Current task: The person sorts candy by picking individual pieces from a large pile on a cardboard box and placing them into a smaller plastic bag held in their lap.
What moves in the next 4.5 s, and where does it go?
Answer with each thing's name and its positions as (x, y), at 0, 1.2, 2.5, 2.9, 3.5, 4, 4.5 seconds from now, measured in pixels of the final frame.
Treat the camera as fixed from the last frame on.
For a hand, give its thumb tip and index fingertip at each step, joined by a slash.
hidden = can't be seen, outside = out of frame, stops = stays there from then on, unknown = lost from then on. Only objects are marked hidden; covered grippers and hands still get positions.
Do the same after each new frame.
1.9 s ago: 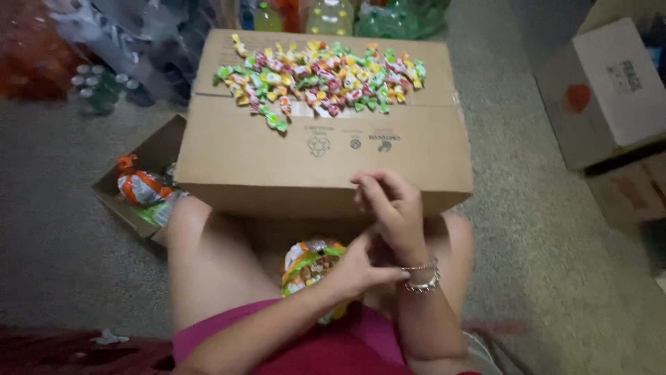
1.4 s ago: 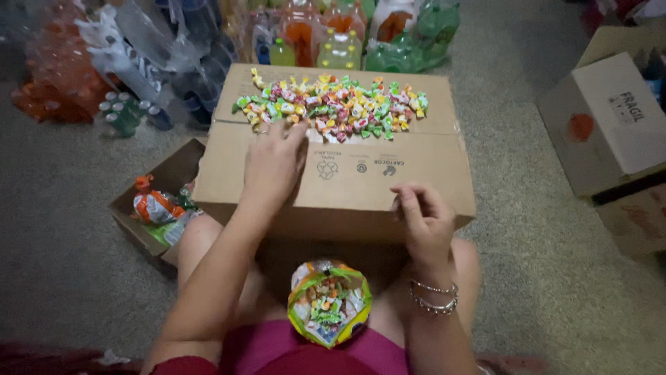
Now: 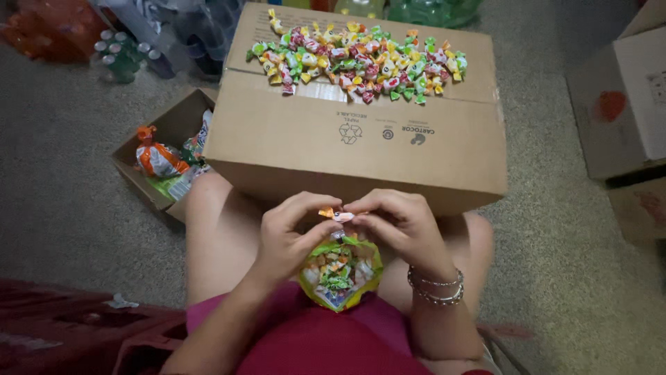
orange and white wrapped candy: (340, 216) (356, 285) hidden hidden hidden hidden hidden
red and white wrapped candy: hidden hidden hidden hidden (359, 162) (348, 229) hidden
pink and white wrapped candy: hidden hidden hidden hidden (379, 166) (317, 211) (337, 220)
left hand: (342, 224)/(339, 198) (348, 280)/(350, 274) (361, 92)/(367, 75) (359, 83)/(367, 76) (381, 163)/(383, 153) (349, 223)/(350, 217) (346, 234)/(350, 175)
right hand: (352, 216)/(346, 212) (438, 172)/(434, 182) (424, 167)/(419, 172) (419, 168)/(413, 174) (392, 175)/(394, 169) (412, 172)/(405, 164) (340, 225)/(338, 209)

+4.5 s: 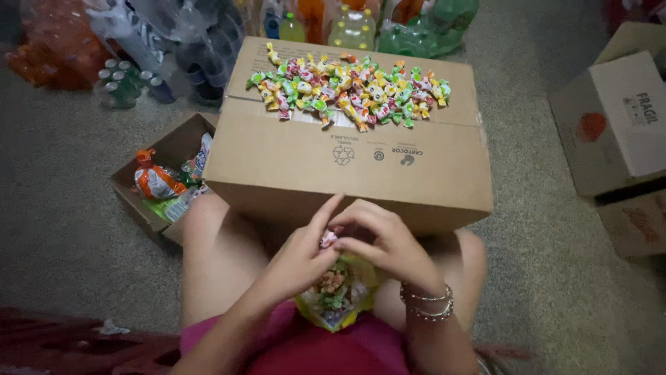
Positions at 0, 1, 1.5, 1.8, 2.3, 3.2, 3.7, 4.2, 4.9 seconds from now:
yellow wrapped candy: hidden hidden hidden hidden hidden (392, 185) (355, 264) (327, 293) (327, 293)
orange and white wrapped candy: hidden hidden hidden hidden hidden (403, 181) (404, 188) (356, 211) (337, 228)
left hand: (338, 252)/(341, 195) (326, 234)/(329, 233) (331, 258)/(327, 250) (351, 157)/(360, 138) (355, 121)/(367, 119) (385, 193)/(395, 183) (345, 265)/(351, 260) (342, 245)/(341, 217) (326, 228)/(330, 235)
right hand: (331, 244)/(330, 228) (357, 221)/(352, 229) (395, 197)/(388, 195) (395, 196)/(387, 193) (411, 187)/(403, 185) (399, 190)/(404, 174) (407, 188)/(415, 178) (359, 214)/(367, 201) (348, 226)/(347, 221)

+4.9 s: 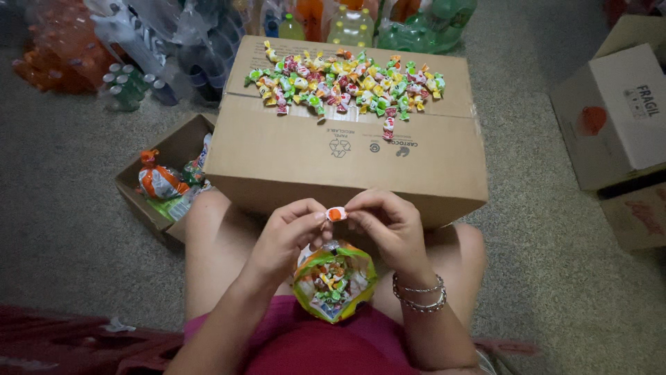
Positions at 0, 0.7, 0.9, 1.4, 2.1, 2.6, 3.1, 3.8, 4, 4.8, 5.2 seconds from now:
open plastic candy bag: (334, 281) (334, 281) (334, 281) (334, 281) (334, 281) (334, 281) (334, 281) (338, 260) (340, 267) (321, 248) (329, 248)
red and white wrapped candy: (389, 124) (389, 124) (389, 124) (389, 124) (400, 174) (371, 196) hidden hidden hidden hidden hidden
left hand: (325, 215)/(329, 222) (332, 269)/(333, 262) (325, 260)/(329, 238) (396, 153)/(385, 134) (390, 174)/(390, 180) (357, 196)/(359, 207) (326, 240)/(320, 240) (310, 233)/(312, 238) (320, 242)/(316, 247) (295, 228)/(303, 223) (299, 222)/(309, 226)
right hand: (346, 213)/(345, 208) (384, 192)/(376, 197) (389, 189)/(381, 195) (402, 172)/(396, 177) (405, 173)/(406, 162) (385, 183)/(383, 173) (410, 170)/(405, 164) (353, 229)/(352, 219) (351, 246)/(354, 228) (363, 247)/(363, 242) (370, 236)/(367, 242)

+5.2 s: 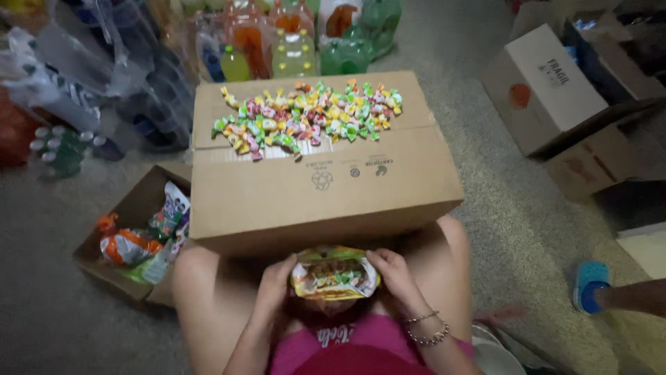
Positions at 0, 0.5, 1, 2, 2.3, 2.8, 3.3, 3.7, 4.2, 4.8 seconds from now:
pile of wrapped candies: (308, 117) (308, 117) (308, 117) (319, 134) (319, 139) (324, 154) (325, 162) (329, 152) (322, 152) (322, 152)
left hand: (296, 259)/(306, 260) (279, 274)/(285, 286) (213, 280)/(212, 274) (312, 91)/(323, 74) (310, 92)/(320, 85) (314, 116)/(319, 101) (314, 127)/(322, 118) (306, 125)/(307, 102) (302, 178)/(311, 159) (334, 258)/(334, 258)
right hand: (366, 256)/(365, 261) (389, 276)/(390, 258) (417, 244)/(418, 225) (326, 92)/(315, 85) (325, 101)/(315, 95) (317, 114)/(314, 105) (318, 125)/(317, 114) (344, 108)/(337, 97) (349, 132)/(348, 125) (374, 238)/(371, 245)

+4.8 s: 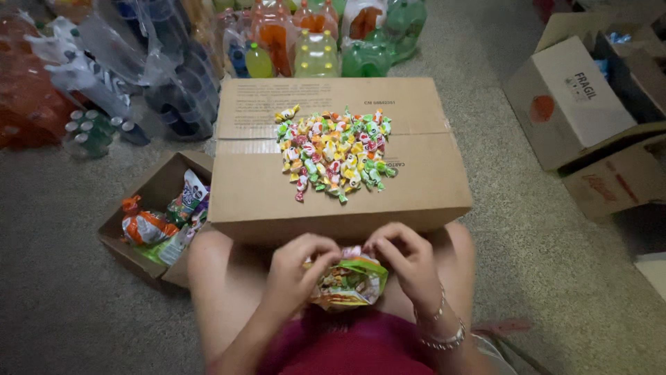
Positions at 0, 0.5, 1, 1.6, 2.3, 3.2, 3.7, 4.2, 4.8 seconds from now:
open plastic candy bag: (347, 281) (344, 280) (341, 288) (338, 293) (340, 287) (341, 289) (341, 289) (347, 284) (347, 288)
green wrapped candy: (338, 193) (338, 193) (336, 198) (343, 259) hidden hidden hidden hidden hidden
yellow wrapped candy: hidden hidden hidden hidden hidden (337, 245) (347, 258) hidden hidden
left hand: (337, 253)/(337, 253) (311, 274)/(313, 260) (323, 277)/(326, 271) (334, 258)/(332, 252) (310, 267)/(313, 262) (339, 248)/(335, 232) (338, 256)/(338, 251) (329, 281)/(330, 268) (332, 279)/(335, 273)
right hand: (377, 238)/(374, 245) (382, 264)/(381, 263) (348, 208)/(348, 206) (361, 257)/(361, 267) (384, 236)/(384, 238) (341, 246)/(341, 236) (362, 258)/(354, 246) (387, 250)/(382, 244) (368, 184)/(375, 187)

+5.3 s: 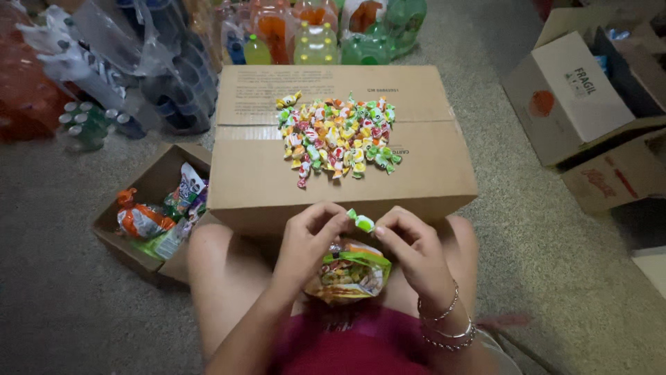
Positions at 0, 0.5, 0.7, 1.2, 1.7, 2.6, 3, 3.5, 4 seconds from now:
green wrapped candy: (363, 223) (359, 240) (356, 268) hidden hidden hidden hidden hidden hidden
green wrapped candy: hidden hidden hidden (383, 163) (383, 163) (356, 244) (356, 253) hidden hidden
left hand: (348, 219)/(351, 216) (347, 243)/(349, 244) (344, 299)/(342, 282) (335, 300)/(326, 300) (342, 274)/(338, 276) (354, 247)/(350, 237) (341, 246)/(344, 250) (335, 265)/(334, 260) (344, 267)/(344, 261)
right hand: (374, 228)/(374, 237) (373, 241)/(371, 251) (369, 264)/(370, 268) (363, 279)/(363, 246) (383, 229)/(381, 223) (368, 250)/(372, 251) (370, 256)/(375, 260) (393, 213)/(394, 213) (387, 164)/(395, 164)

